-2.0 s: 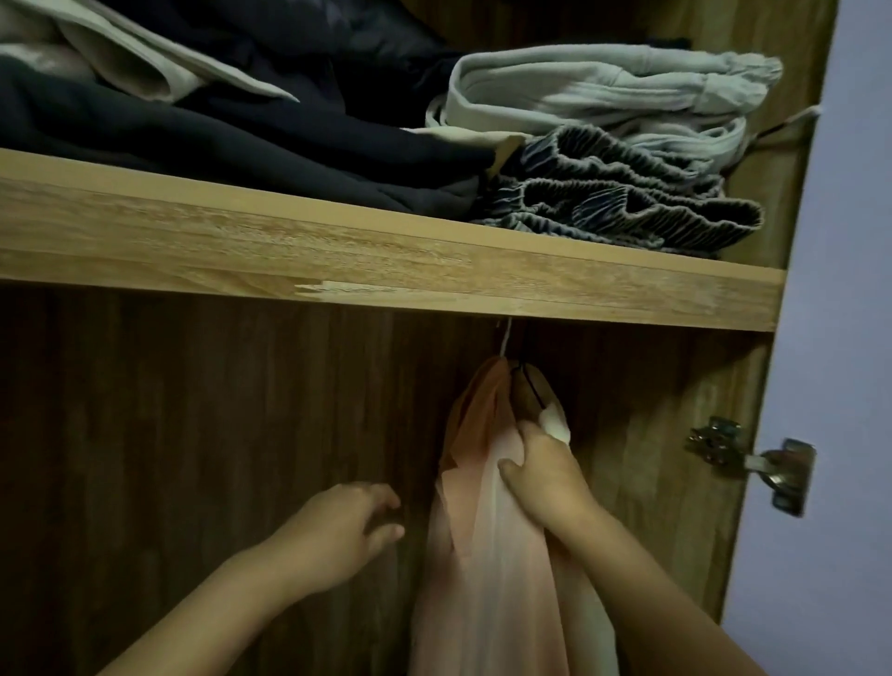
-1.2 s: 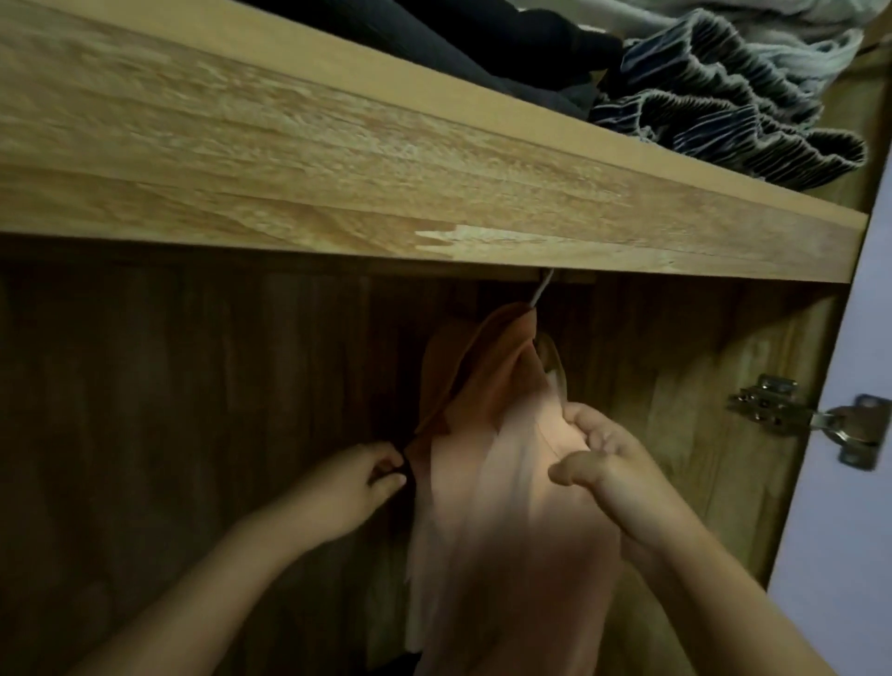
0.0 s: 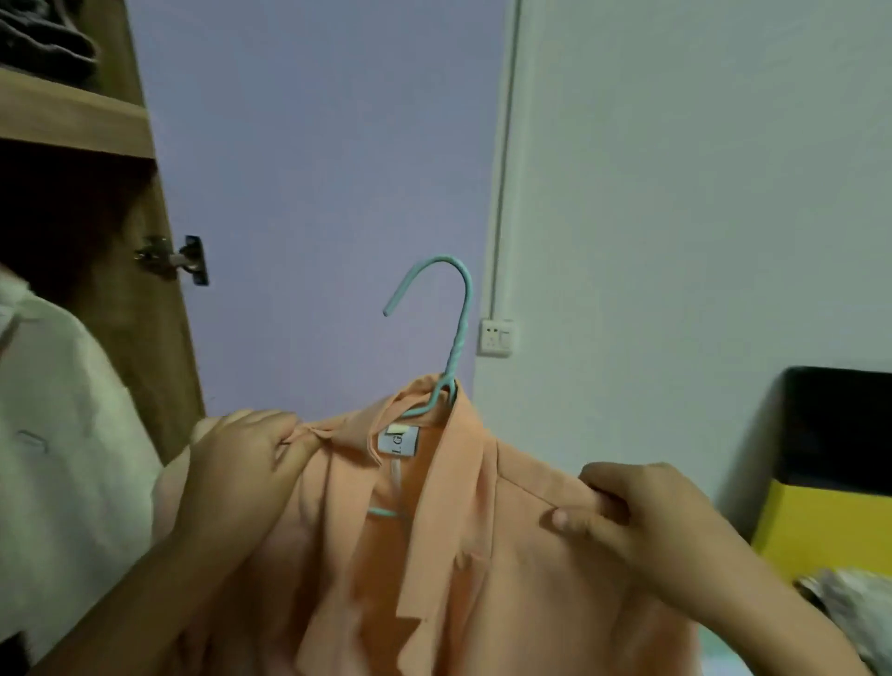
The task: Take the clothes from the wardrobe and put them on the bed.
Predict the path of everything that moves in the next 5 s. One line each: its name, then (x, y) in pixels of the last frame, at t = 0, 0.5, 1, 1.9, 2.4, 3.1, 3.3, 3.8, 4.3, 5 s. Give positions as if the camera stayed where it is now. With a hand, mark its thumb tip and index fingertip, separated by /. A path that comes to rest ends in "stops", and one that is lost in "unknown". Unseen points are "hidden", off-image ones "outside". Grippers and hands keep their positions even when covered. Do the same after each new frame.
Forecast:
peach blazer on teal hanger: (439, 551) (799, 640) outside hidden hidden hidden outside outside stops
left hand: (315, 426)/(286, 464) (628, 476)/(585, 481) outside outside outside outside outside outside outside outside
right hand: (537, 501)/(618, 510) outside unknown

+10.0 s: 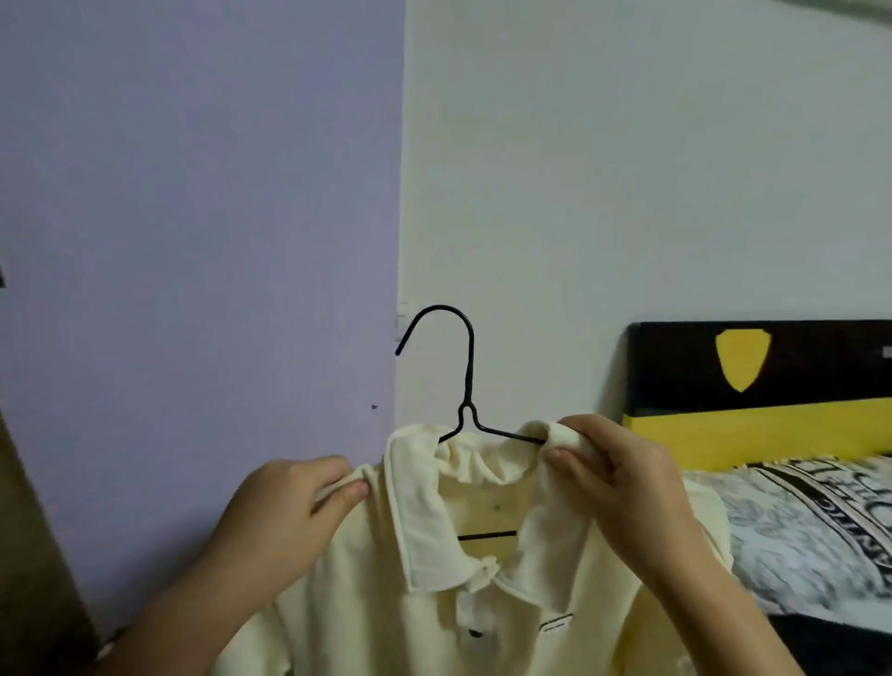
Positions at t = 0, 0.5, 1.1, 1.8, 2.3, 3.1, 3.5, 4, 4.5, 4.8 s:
cream polo shirt on black hanger: (474, 585) outside outside hidden hidden hidden hidden hidden hidden hidden
left hand: (364, 487)/(330, 475) (593, 552)/(561, 543) outside unknown
right hand: (545, 450)/(547, 440) (886, 646)/outside unknown

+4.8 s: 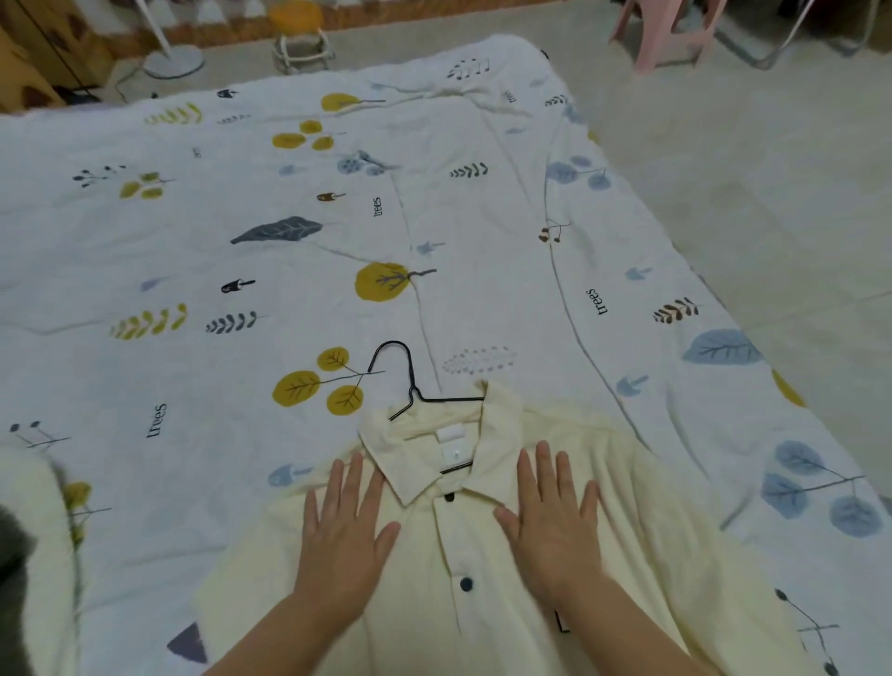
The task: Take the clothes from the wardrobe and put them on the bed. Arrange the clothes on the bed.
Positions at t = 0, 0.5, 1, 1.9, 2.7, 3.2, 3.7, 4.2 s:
left hand: (386, 504)/(370, 476) (368, 516)/(364, 499) outside unknown
right hand: (500, 480)/(531, 454) (502, 497)/(509, 491) outside/(258, 620) unknown

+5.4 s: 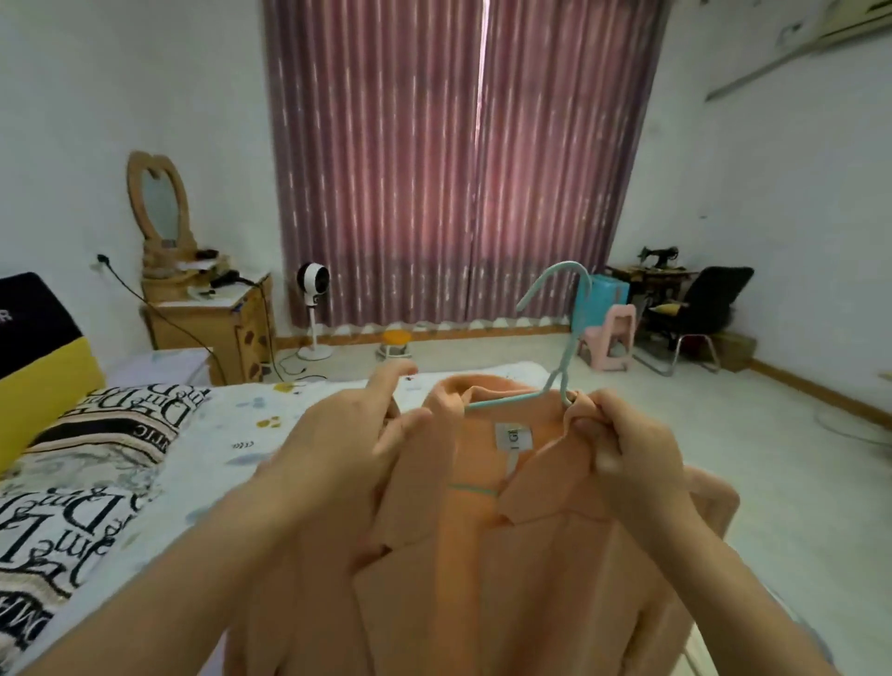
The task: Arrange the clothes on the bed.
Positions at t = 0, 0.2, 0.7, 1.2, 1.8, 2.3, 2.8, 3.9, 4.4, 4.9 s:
peach blazer on teal hanger: (474, 551) (560, 572) (802, 665) outside (860, 583) (749, 497) (618, 509) (622, 558) stops
cream polo shirt on black hanger: (693, 655) (693, 655) (693, 655) (693, 655) (693, 655) (693, 655) (693, 655) (693, 655) (520, 566) (481, 548)
left hand: (436, 399)/(427, 354) (458, 432)/(434, 421) (722, 485)/(655, 488) (859, 558)/(807, 567) (792, 485)/(762, 494) (706, 416)/(692, 432) (597, 446)/(596, 457) (493, 515)/(482, 514) (473, 511)/(473, 516) (408, 501)/(406, 508)
right hand: (575, 408)/(568, 424) (700, 430)/(680, 433) outside outside outside (770, 407)/(764, 404) (654, 452)/(650, 442) (591, 500)/(583, 495) (545, 496)/(538, 495) (493, 477)/(487, 474)

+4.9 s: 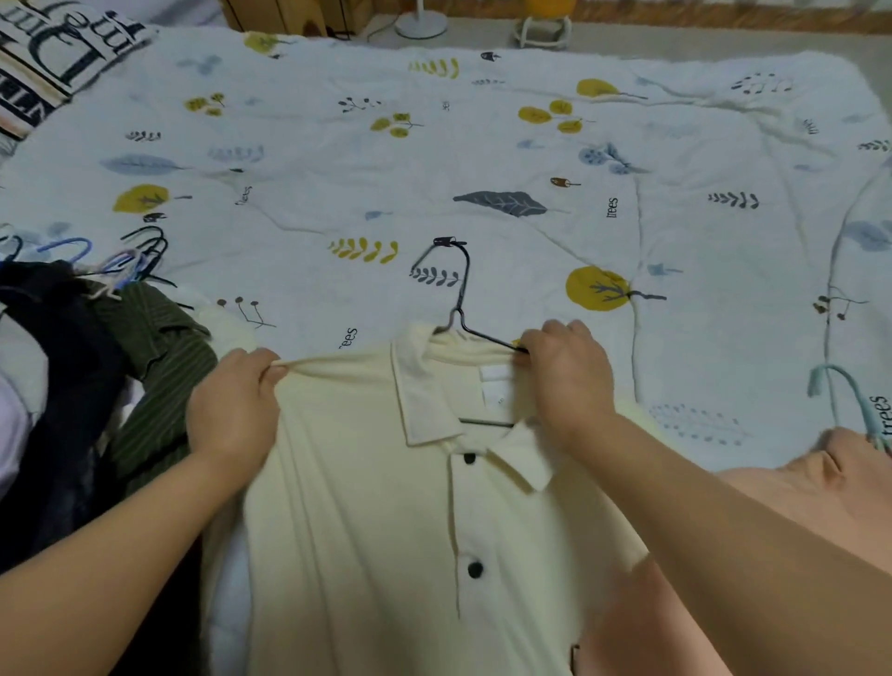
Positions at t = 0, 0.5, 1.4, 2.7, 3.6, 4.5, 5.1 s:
cream polo shirt on black hanger: (432, 523) (427, 556) (450, 532) stops
lavender T-shirt on blue hanger: (14, 432) (14, 432) (14, 432) (14, 432) (14, 432) outside outside
left hand: (270, 364)/(269, 373) (379, 465)/(350, 402) outside unknown
right hand: (539, 371)/(530, 354) (475, 442)/(500, 389) outside unknown

